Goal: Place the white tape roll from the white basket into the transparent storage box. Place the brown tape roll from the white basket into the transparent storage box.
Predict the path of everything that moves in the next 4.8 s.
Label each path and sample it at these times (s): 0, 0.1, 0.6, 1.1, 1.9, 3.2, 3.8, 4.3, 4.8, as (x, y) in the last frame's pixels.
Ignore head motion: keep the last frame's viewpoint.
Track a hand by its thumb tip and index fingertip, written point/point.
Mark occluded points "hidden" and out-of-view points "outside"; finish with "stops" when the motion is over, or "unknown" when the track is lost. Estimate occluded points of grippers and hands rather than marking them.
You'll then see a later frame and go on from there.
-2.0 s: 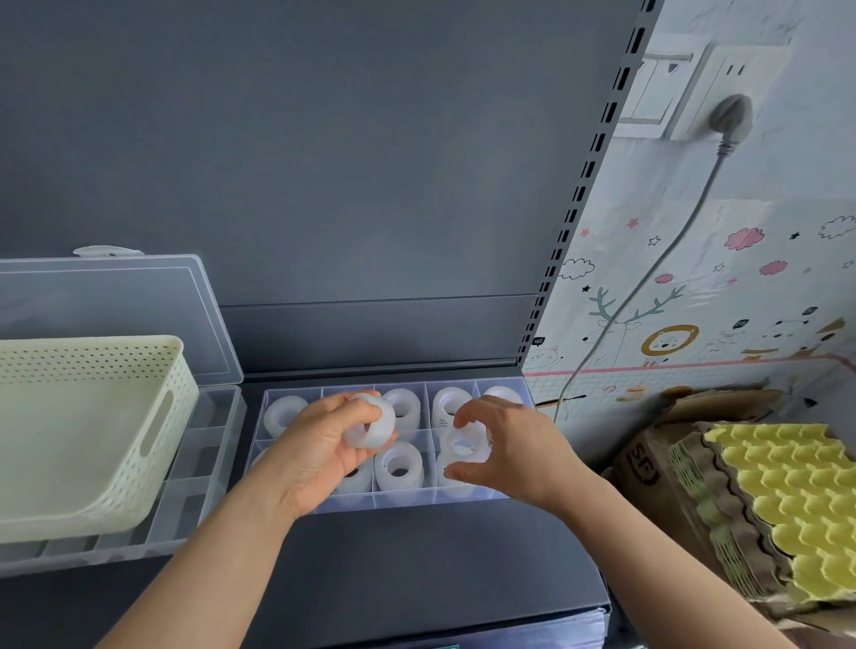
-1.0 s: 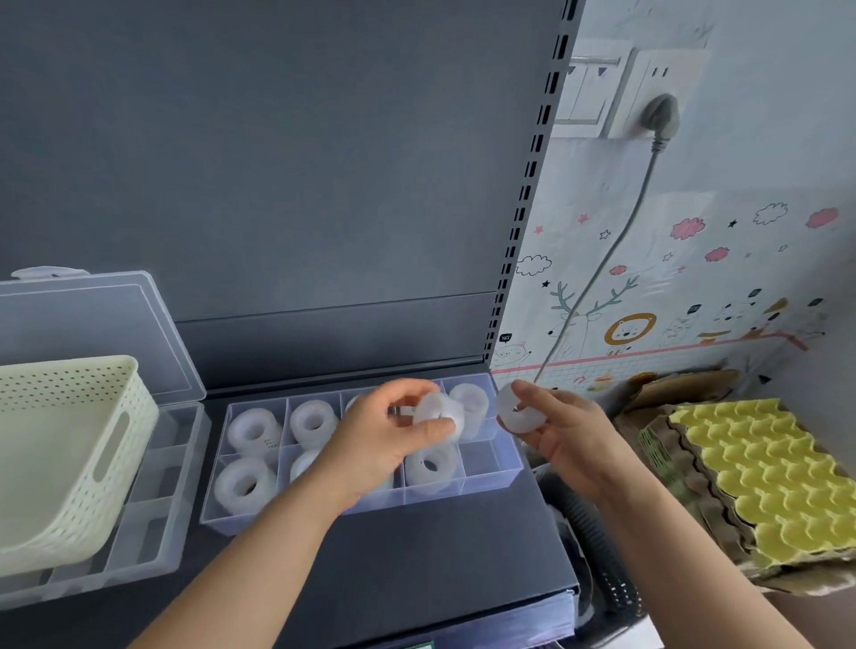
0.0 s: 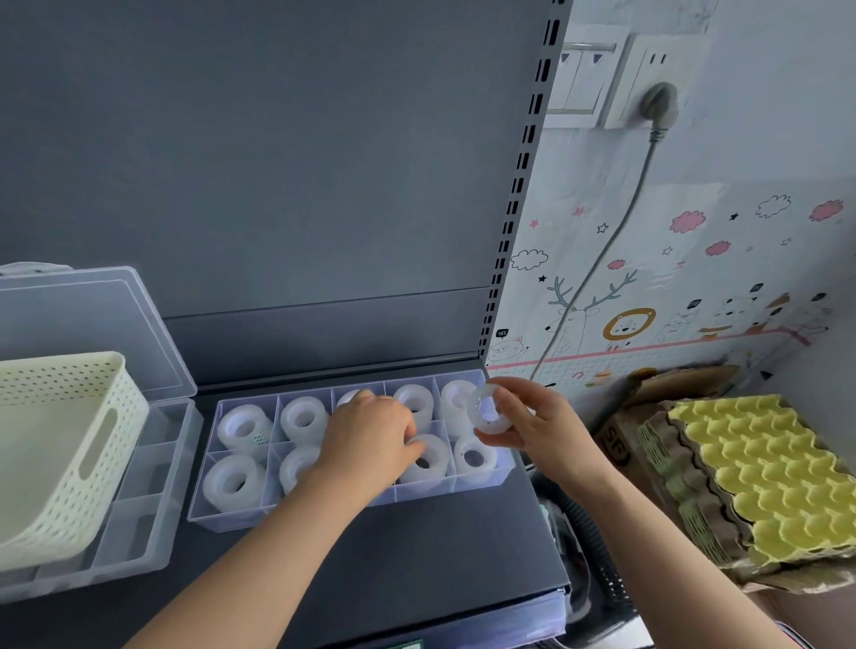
white tape roll: (490, 408) (485, 414) (473, 450) (473, 450) (473, 450) hidden hidden hidden hidden
left hand: (420, 431)/(394, 453) (417, 430)/(389, 453) (417, 429)/(404, 432) (425, 444)/(409, 410) outside unknown
right hand: (496, 392)/(481, 390) (489, 395)/(484, 385) (480, 418)/(478, 417) (468, 432)/(468, 419) (2, 478)/(44, 478) unknown

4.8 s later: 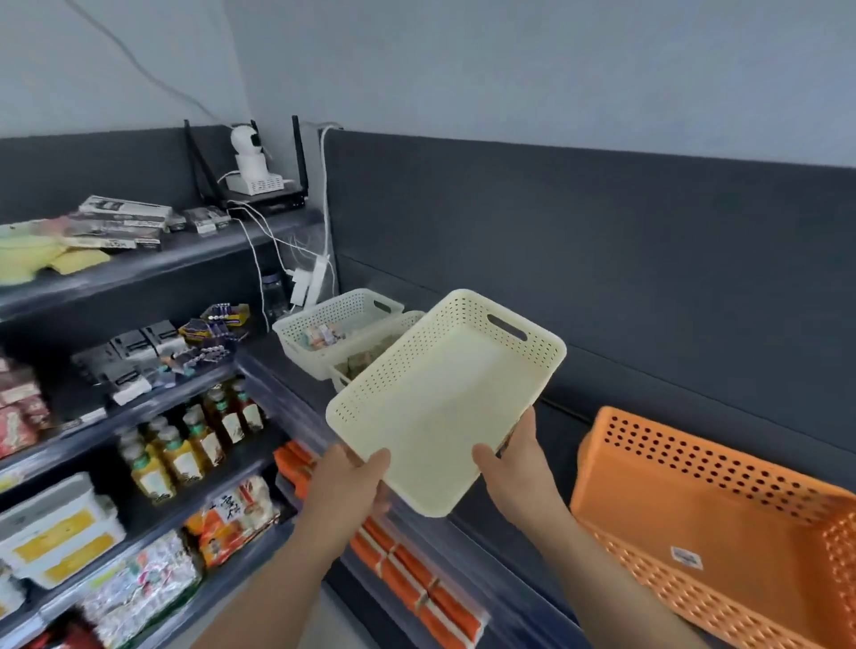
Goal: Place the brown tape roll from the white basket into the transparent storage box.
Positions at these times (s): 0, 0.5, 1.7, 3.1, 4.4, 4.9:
empty cream perforated basket: (448, 399) (456, 384) (406, 326) (406, 326) hidden hidden
white perforated basket of small items: (374, 353) (374, 353) (392, 364) (484, 368) hidden hidden
left hand: (384, 452)/(386, 449) (404, 395)/(396, 401) (339, 352)/(328, 358) (428, 341)/(417, 341) unknown
right hand: (480, 446)/(500, 399) (506, 427)/(512, 400) (403, 364)/(403, 366) (525, 399)/(521, 379) unknown

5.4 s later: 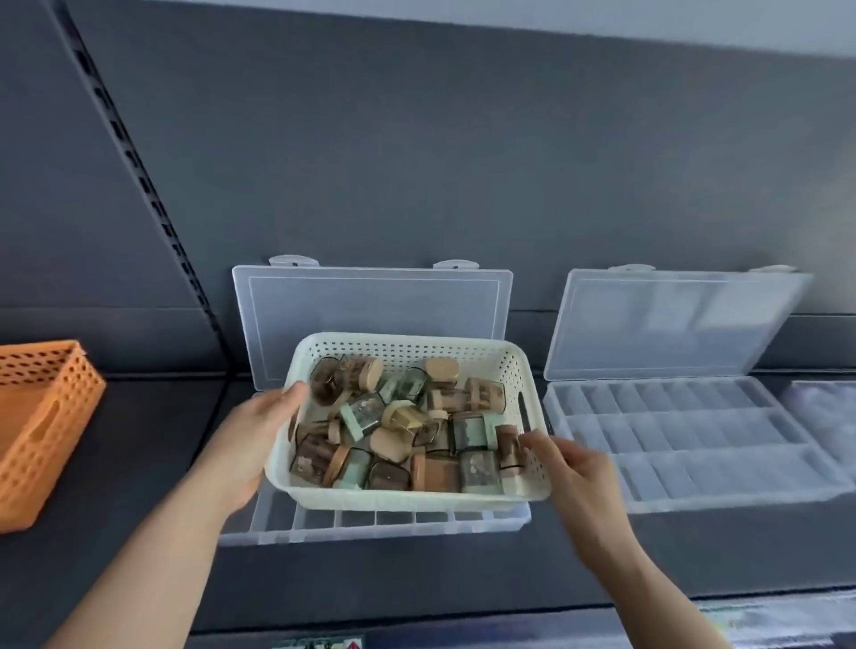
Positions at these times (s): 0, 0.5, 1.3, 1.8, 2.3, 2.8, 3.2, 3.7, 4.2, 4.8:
beige-capped small tape case: (486, 395) (486, 395) (520, 386) (572, 390) (597, 388) (597, 383) (578, 400) hidden hidden hidden
green-capped small tape case: (473, 431) (473, 431) (473, 431) (497, 427) (516, 425) (595, 330) (594, 350) (668, 378) (649, 382) (604, 397)
green-capped small tape case: (361, 415) (361, 415) (418, 397) (460, 382) (500, 367) (541, 351) (549, 366) (620, 385) (622, 408) (592, 390)
left hand: (309, 385)/(325, 395) (347, 389)/(336, 357) (424, 381)/(446, 378) (491, 441)/(477, 410) (486, 436)/(479, 407) (561, 346)/(548, 328) (570, 366)/(555, 346) (646, 385)/(641, 366) (634, 378)/(620, 384) (601, 397)/(565, 368)
right hand: (532, 431)/(511, 461) (475, 402)/(484, 373) (521, 395)/(504, 361) (564, 391)/(543, 371) (594, 377)/(570, 370) (592, 395)/(582, 365) (574, 411)/(560, 385) (665, 376)/(646, 358) (652, 374)/(628, 357) (610, 399)/(596, 372)

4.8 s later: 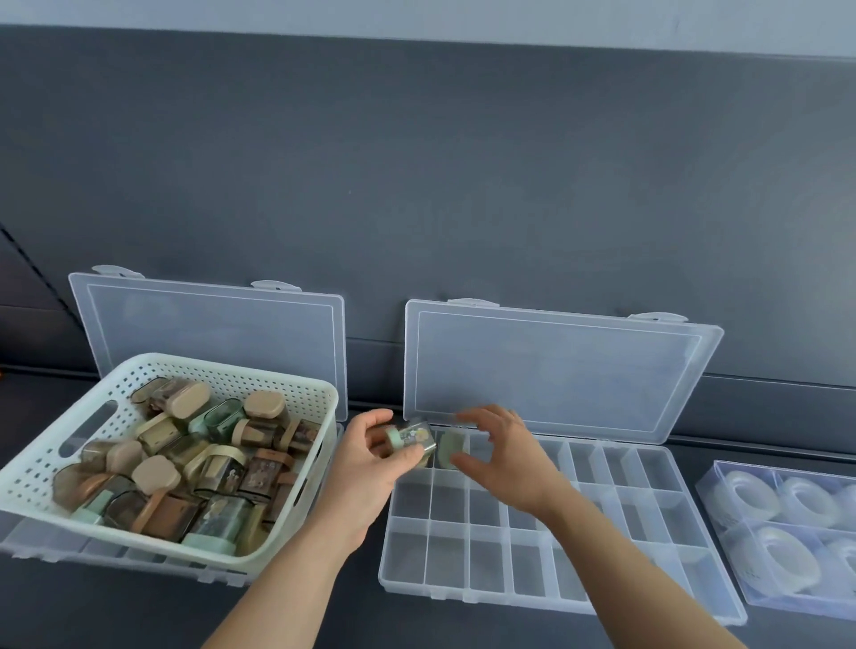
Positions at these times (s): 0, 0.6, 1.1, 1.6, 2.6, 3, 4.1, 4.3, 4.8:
green-capped small tape case: (412, 439) (497, 440) (491, 442) (480, 452) (488, 451) stops
yellowish-capped small tape case: (217, 470) (217, 470) (217, 470) (217, 470) (224, 463) (175, 423) (515, 447) (519, 454) (519, 454)
brown-capped small tape case: (255, 434) (255, 434) (255, 434) (255, 434) (251, 430) (238, 412) (592, 438) (579, 444) (558, 459)
left hand: (423, 448)/(397, 410) (468, 429)/(465, 413) (456, 458)/(451, 423) (458, 458)/(451, 416) (233, 469)/(221, 454) (175, 434)/(187, 397) (545, 474)/(520, 428) (543, 471)/(514, 417) (494, 457)/(490, 423)
right hand: (453, 452)/(452, 417) (495, 450)/(488, 418) (477, 448)/(477, 420) (485, 444)/(480, 425) (257, 430)/(262, 408) (244, 423)/(255, 399) (604, 438)/(592, 419) (581, 446)/(584, 426) (550, 468)/(551, 444)

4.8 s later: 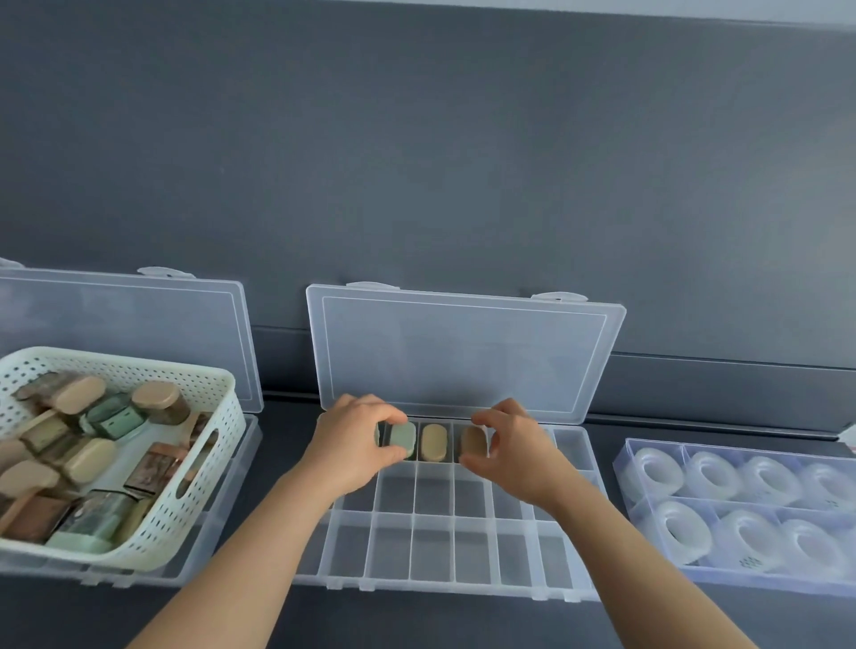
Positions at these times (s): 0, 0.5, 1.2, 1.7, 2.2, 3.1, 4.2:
brown-capped small tape case: (159, 401) (159, 401) (159, 401) (149, 398) (150, 411) (212, 383) (503, 447)
green-capped small tape case: (114, 416) (114, 416) (114, 416) (114, 416) (114, 416) (138, 364) (475, 438)
brown-capped small tape case: (78, 396) (78, 396) (78, 396) (70, 393) (19, 398) (57, 361) (431, 487)
left hand: (407, 444)/(407, 410) (439, 439)/(432, 403) (52, 404)/(65, 363) (77, 408)/(90, 368) (22, 357)/(59, 365) (123, 368)/(126, 338) (461, 444)/(456, 437)
right hand: (463, 452)/(469, 428) (461, 442)/(469, 411) (176, 413)/(177, 377) (135, 407)/(134, 401) (131, 408)/(138, 394) (220, 394)/(217, 352) (497, 439)/(486, 404)

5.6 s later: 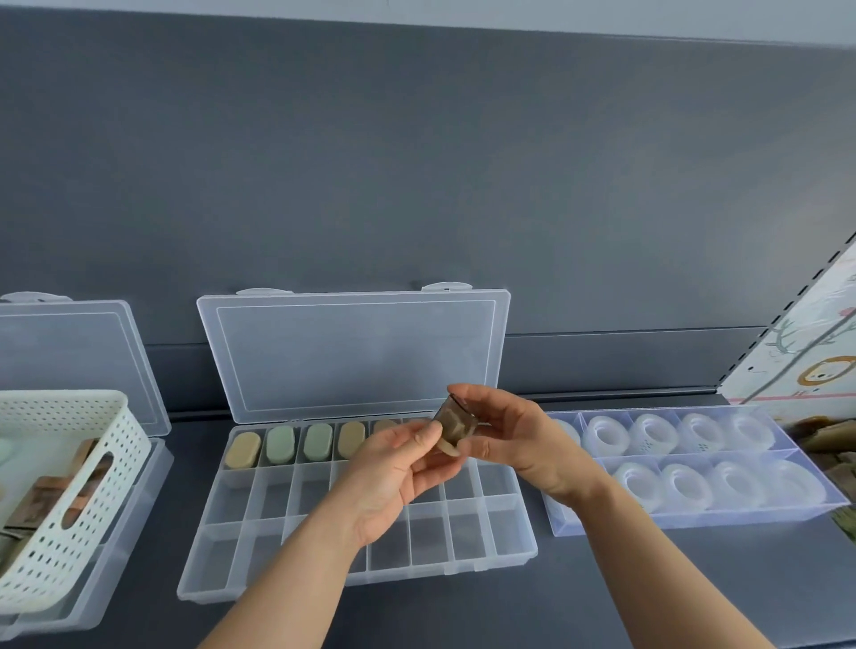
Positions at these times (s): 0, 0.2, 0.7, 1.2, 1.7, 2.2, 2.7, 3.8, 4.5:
brown-capped small tape case: (453, 423) (478, 407) (495, 423) (486, 430) (481, 431) stops
green-capped small tape case: outside outside outside outside outside outside outside outside (17, 449)
left hand: (440, 427)/(454, 436) (432, 427)/(434, 421) (427, 438)/(422, 408) (462, 439)/(451, 404) (386, 432)/(375, 394) outside outside outside outside
right hand: (460, 448)/(450, 395) (473, 417)/(468, 382) (484, 435)/(481, 398) (483, 426)/(475, 426) (407, 424)/(405, 384) (33, 468)/(38, 423) outside outside outside

